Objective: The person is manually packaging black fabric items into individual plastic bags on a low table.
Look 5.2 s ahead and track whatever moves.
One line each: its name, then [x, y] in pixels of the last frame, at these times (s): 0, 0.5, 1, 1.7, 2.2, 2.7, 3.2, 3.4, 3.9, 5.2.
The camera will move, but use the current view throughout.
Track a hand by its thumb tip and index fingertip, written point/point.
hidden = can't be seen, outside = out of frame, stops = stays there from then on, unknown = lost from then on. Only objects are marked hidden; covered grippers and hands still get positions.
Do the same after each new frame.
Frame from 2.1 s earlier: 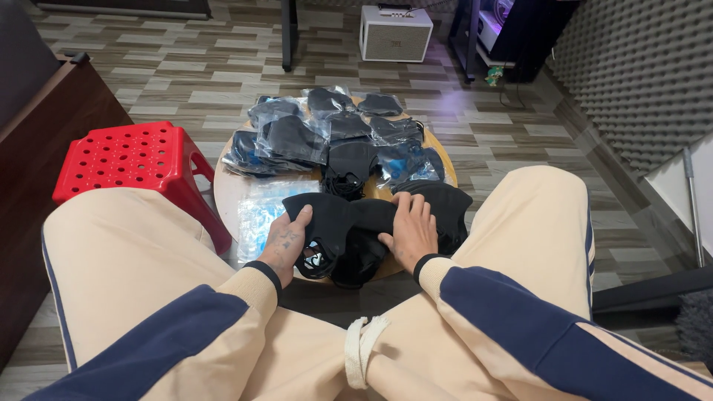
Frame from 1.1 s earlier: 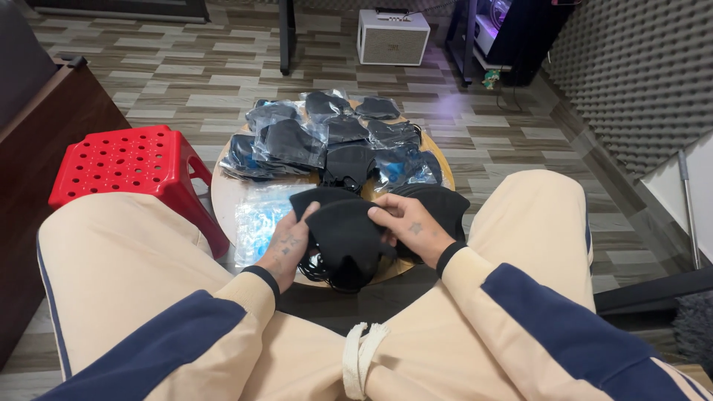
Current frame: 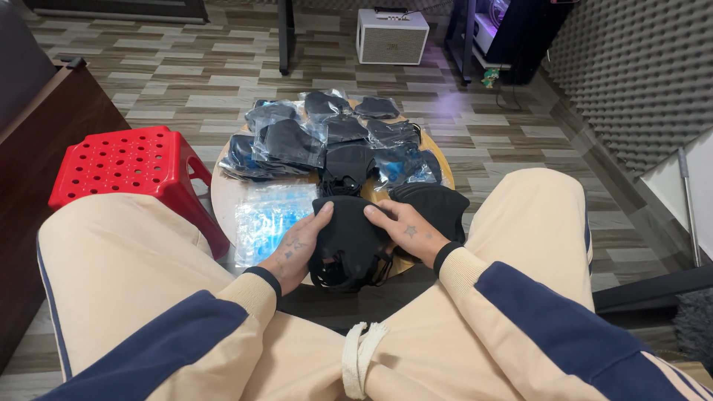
bunch of black fabric masks: [349, 236] [351, 233] [341, 237] [322, 232] [322, 231] [314, 224] [339, 230] [341, 232] [346, 234] [340, 236]
black fabric mask: hidden hidden hidden [368, 232] [371, 233] [379, 221] [342, 230] [342, 232] hidden hidden
left hand: [337, 199]/[341, 207] [317, 186]/[341, 187] [335, 205]/[336, 221] [311, 209]/[313, 223] [311, 208]/[309, 219] [301, 200]/[302, 214] [327, 203]/[327, 210] [336, 201]/[335, 208] [336, 197]/[336, 208] [331, 207]/[331, 221]
right hand: [363, 207]/[362, 218] [367, 206]/[360, 220] [373, 203]/[370, 219] [379, 244]/[389, 208] [388, 222]/[395, 212] [407, 200]/[405, 194] [375, 222]/[373, 213] [372, 222]/[373, 211] [366, 214]/[370, 218] [374, 202]/[369, 218]

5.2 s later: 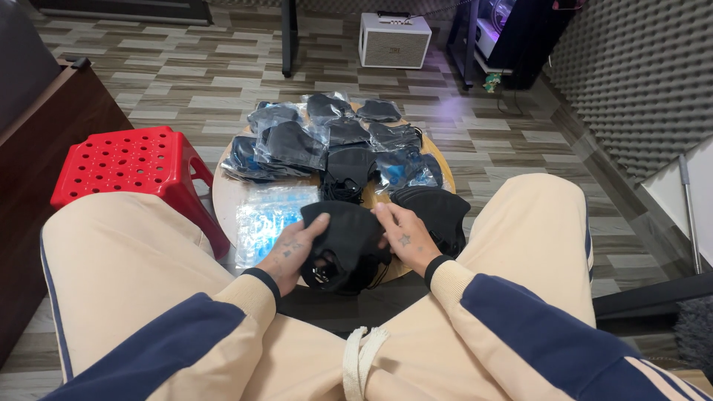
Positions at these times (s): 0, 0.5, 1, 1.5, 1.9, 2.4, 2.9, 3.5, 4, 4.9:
bunch of black fabric masks: [341, 239] [315, 231] [316, 231] [300, 223] [338, 235] [344, 235] [352, 235] [354, 234] [313, 228] [317, 230]
black fabric mask: hidden [363, 237] [368, 237] [387, 229] [342, 235] hidden hidden hidden hidden hidden
left hand: [332, 210]/[332, 224] [304, 208]/[302, 218] [304, 207]/[302, 218] [283, 205]/[284, 214] [330, 205]/[325, 213] [339, 191]/[337, 205] [330, 192]/[338, 192] [338, 200]/[351, 208] [307, 209]/[303, 220] [313, 211]/[309, 220]
right hand: [375, 205]/[370, 221] [376, 248]/[387, 214] [386, 234]/[396, 215] [408, 209]/[407, 209] [372, 224]/[374, 217] [372, 224]/[375, 225] [371, 212]/[366, 223] [370, 206]/[365, 216] [372, 238]/[379, 222] [391, 217]/[393, 212]

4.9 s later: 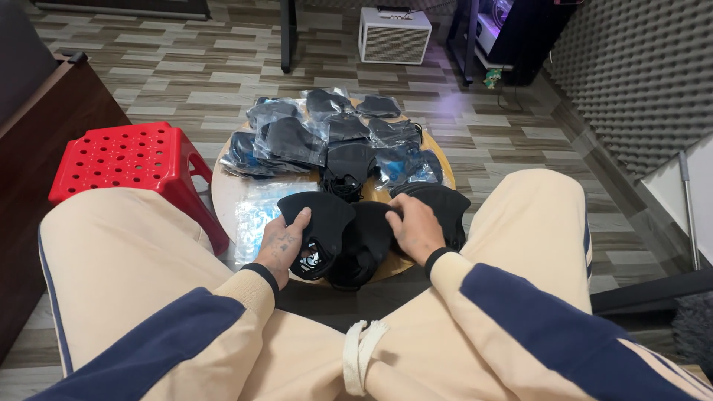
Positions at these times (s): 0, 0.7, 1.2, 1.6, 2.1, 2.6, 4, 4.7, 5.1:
bunch of black fabric masks: [316, 226] [338, 232] [343, 232] [352, 235] [352, 235] [356, 235] [376, 219] stops
black fabric mask: [368, 233] [342, 233] hidden hidden hidden hidden hidden hidden hidden
clear plastic bag: [262, 217] [262, 217] [262, 217] [262, 217] [262, 217] [262, 217] [262, 217] [294, 224] [307, 221]
left hand: [312, 207]/[308, 216] [333, 207]/[327, 212] [334, 181]/[331, 203] [347, 204]/[343, 214] [320, 188]/[340, 191] [345, 216]/[342, 214] [271, 237]/[258, 231] [276, 221]/[253, 221] [281, 203]/[269, 206]
right hand: [390, 214]/[393, 208] [373, 218]/[373, 215] [373, 218]/[376, 215] [362, 212]/[365, 221] [366, 207]/[359, 220] [369, 198]/[368, 205] [375, 203]/[380, 205] stops

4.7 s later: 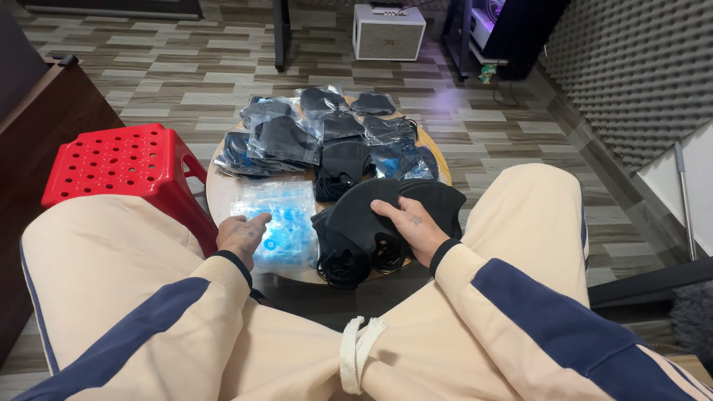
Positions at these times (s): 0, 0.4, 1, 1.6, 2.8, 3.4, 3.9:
bunch of black fabric masks: [371, 216] [370, 216] [383, 145] [373, 191] [365, 199] [324, 145] [373, 139]
clear plastic bag: [275, 225] [276, 221] [325, 198] [349, 202] [356, 187] [313, 134] [362, 127]
left hand: [270, 221]/[247, 221] [274, 203]/[262, 206] [328, 189]/[319, 187] [352, 194]/[349, 190] [363, 192]/[356, 191] [326, 143]/[319, 149] [353, 153]/[360, 155]
right hand: [369, 201]/[375, 203] [367, 204]/[372, 205] [381, 136]/[380, 129] [378, 194]/[379, 185] [362, 184]/[365, 189] [403, 169]/[397, 180] [412, 161]/[406, 168]

